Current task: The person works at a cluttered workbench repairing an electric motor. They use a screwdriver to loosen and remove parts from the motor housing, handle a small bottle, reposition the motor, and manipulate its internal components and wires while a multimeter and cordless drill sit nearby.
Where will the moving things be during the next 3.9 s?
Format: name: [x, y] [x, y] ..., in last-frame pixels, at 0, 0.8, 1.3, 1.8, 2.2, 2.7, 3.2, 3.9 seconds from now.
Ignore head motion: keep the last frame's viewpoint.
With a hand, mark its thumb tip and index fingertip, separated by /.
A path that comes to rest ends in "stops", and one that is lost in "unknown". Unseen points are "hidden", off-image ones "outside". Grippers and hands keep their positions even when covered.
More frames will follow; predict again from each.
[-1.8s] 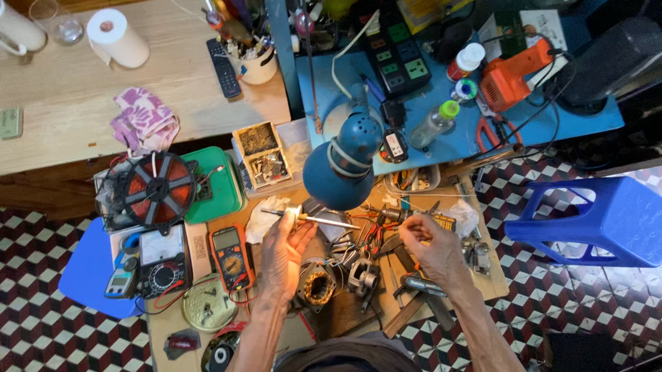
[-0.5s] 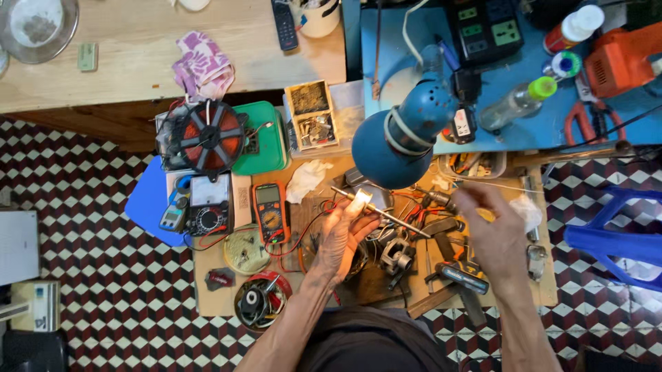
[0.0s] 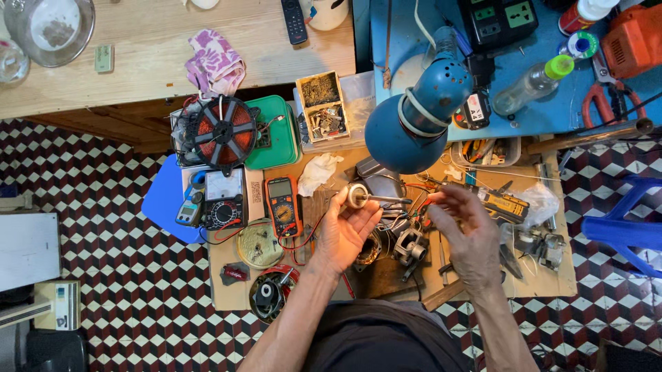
metal rotor with long shaft: [370, 197] [375, 199] [374, 198] [372, 196] [376, 195] [383, 191] [386, 194] [353, 191]
left hand: [342, 191]/[358, 196] [351, 192]/[366, 197] [348, 188]/[362, 196] [347, 191]/[360, 190] [356, 189]/[362, 191] [361, 186]/[372, 187] [366, 188]/[376, 191] [333, 188]/[336, 189]
right hand: [432, 210]/[440, 189] [377, 205]/[379, 195] [399, 209]/[401, 201] [404, 212]/[407, 203] [408, 216]/[410, 208] [415, 215]/[420, 207] [417, 216]/[420, 209] [504, 146]/[505, 147]

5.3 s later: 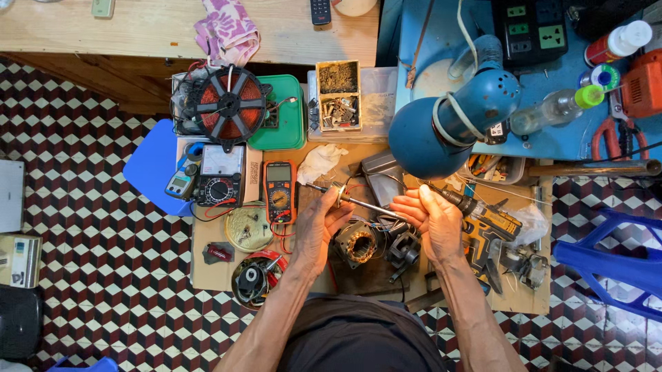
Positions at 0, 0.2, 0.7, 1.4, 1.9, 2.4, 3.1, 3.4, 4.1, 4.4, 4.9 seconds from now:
metal rotor with long shaft: [352, 199] [350, 199] [349, 199] [350, 197] [347, 198] [350, 194] [359, 193] [361, 193] [375, 196] stops
left hand: [331, 194]/[337, 196] [331, 193]/[337, 197] [328, 193]/[337, 196] [329, 191]/[338, 193] [328, 192]/[337, 195] [328, 188]/[339, 190] [339, 187]/[346, 187] [340, 188]/[350, 188] [359, 194]/[358, 192] [359, 197]/[358, 194] [358, 205]/[363, 194]
right hand: [427, 189]/[410, 192] [425, 190]/[407, 191] [425, 188]/[409, 190] [430, 189]/[411, 185] [443, 187]/[412, 183] [420, 201]/[410, 194] [425, 204]/[408, 191] [425, 207]/[409, 192] [447, 209]/[422, 192] [442, 210]/[424, 195] [446, 212]/[441, 197]

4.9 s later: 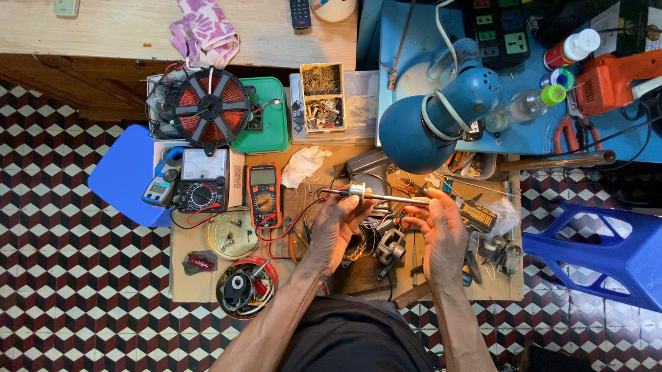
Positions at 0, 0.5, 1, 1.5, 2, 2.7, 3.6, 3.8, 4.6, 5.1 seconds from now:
metal rotor with long shaft: [370, 195] [370, 199] [366, 202] [368, 203] [370, 200] [371, 204] [381, 213] [382, 216] [326, 180] [353, 185]
clear bottle with green cap: [523, 107] [523, 107] [523, 107] [523, 107] [523, 107] [523, 107] [523, 107] [523, 107] [523, 107] [542, 107]
left hand: [351, 201]/[355, 190] [349, 205]/[354, 188] [343, 202]/[357, 198] [346, 203]/[357, 199] [349, 203]/[356, 189] [353, 202]/[360, 203] [364, 211]/[374, 207] [367, 213]/[376, 208] [305, 185]/[318, 182] [331, 191]/[339, 190]
right hand: [435, 204]/[428, 191] [436, 212]/[429, 204] [434, 217]/[427, 210] [437, 216]/[433, 211] [437, 216]/[428, 208] [419, 226]/[417, 212] [397, 229]/[400, 208] [387, 226]/[392, 197] [491, 218]/[488, 207] [522, 101]/[553, 92]

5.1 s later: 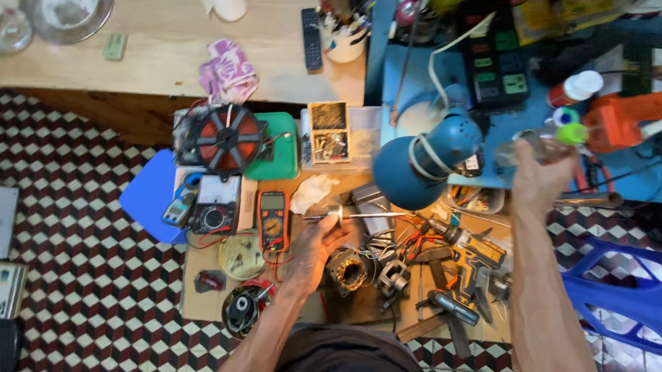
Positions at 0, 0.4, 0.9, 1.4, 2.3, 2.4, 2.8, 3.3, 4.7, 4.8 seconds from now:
metal rotor with long shaft: [350, 216] [360, 216] [357, 223] [353, 223] [356, 222] [356, 222] [354, 220] [353, 218] [363, 249] [365, 255]
clear bottle with green cap: [538, 147] [411, 301] [382, 302] [376, 295] [378, 293] [374, 293] [382, 291] [384, 287] [503, 144] [503, 144]
left hand: [327, 220]/[337, 219] [343, 218]/[352, 217] [337, 223]/[350, 222] [335, 222]/[348, 221] [335, 221]/[349, 221] [336, 221]/[349, 222] [334, 221]/[349, 223] [335, 221]/[348, 222] [345, 243]/[349, 246] [347, 249]/[350, 253]
right hand: [517, 141]/[548, 133] [408, 288]/[401, 285] [376, 287]/[371, 290] [369, 280]/[365, 282] [371, 277]/[368, 283] [367, 279]/[364, 286] [375, 276]/[373, 283] [380, 273]/[379, 281] [425, 277]/[409, 279] [421, 290]/[407, 292]

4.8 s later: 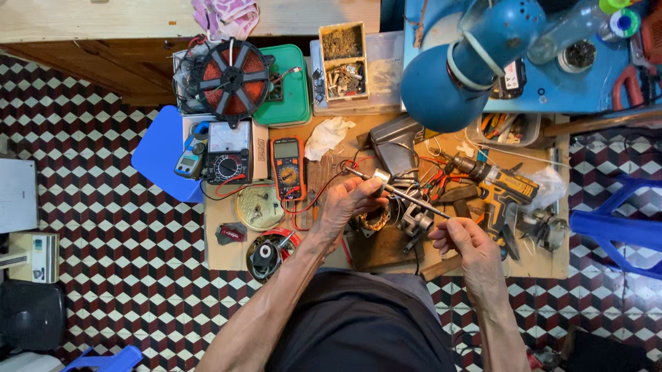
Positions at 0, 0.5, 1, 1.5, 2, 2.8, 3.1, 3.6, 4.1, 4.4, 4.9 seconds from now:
metal rotor with long shaft: [393, 190] [428, 251] [418, 240] [411, 227] [411, 229] [403, 227] [396, 224] [383, 223] [382, 224] [385, 222] [388, 223]
left hand: [374, 183]/[376, 190] [408, 240]/[418, 245] [339, 231]/[334, 220] [345, 215]/[339, 203] [341, 213]/[338, 202] [339, 216]/[340, 204] [344, 220]/[346, 207] [356, 217]/[350, 206] stops
right hand: [455, 222]/[438, 227] [485, 285]/[465, 279] [451, 256]/[441, 256] [434, 233]/[430, 241] [433, 232]/[431, 242] [420, 232]/[419, 241] [413, 228]/[416, 241] [404, 228]/[410, 251] [401, 231]/[412, 240] [441, 219]/[427, 244] [400, 231]/[423, 198]

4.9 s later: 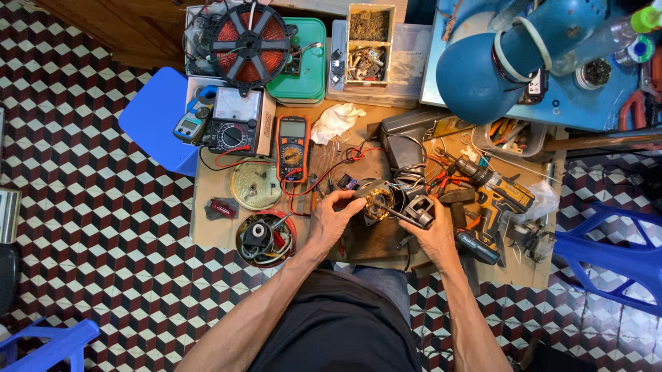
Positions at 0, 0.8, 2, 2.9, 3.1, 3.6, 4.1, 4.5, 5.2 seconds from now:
silver motor end cover: [418, 211] [454, 227] [432, 227] [408, 218] [398, 214] [397, 213] [385, 207] [386, 206] [381, 204]
left hand: [361, 202]/[356, 196] [361, 204]/[356, 195] [359, 203]/[356, 195] [359, 203]/[355, 195] [359, 203]/[355, 195] [368, 209]/[355, 183] [377, 227]/[385, 183] [370, 224]/[376, 184] [361, 233]/[357, 187]
right hand: [402, 223]/[428, 194] [472, 226]/[447, 224] [422, 235]/[440, 213] [408, 237]/[417, 200] [402, 233]/[409, 197] [440, 224]/[432, 216] [430, 194]/[419, 190] [418, 214]/[413, 208] [387, 217]/[393, 205]

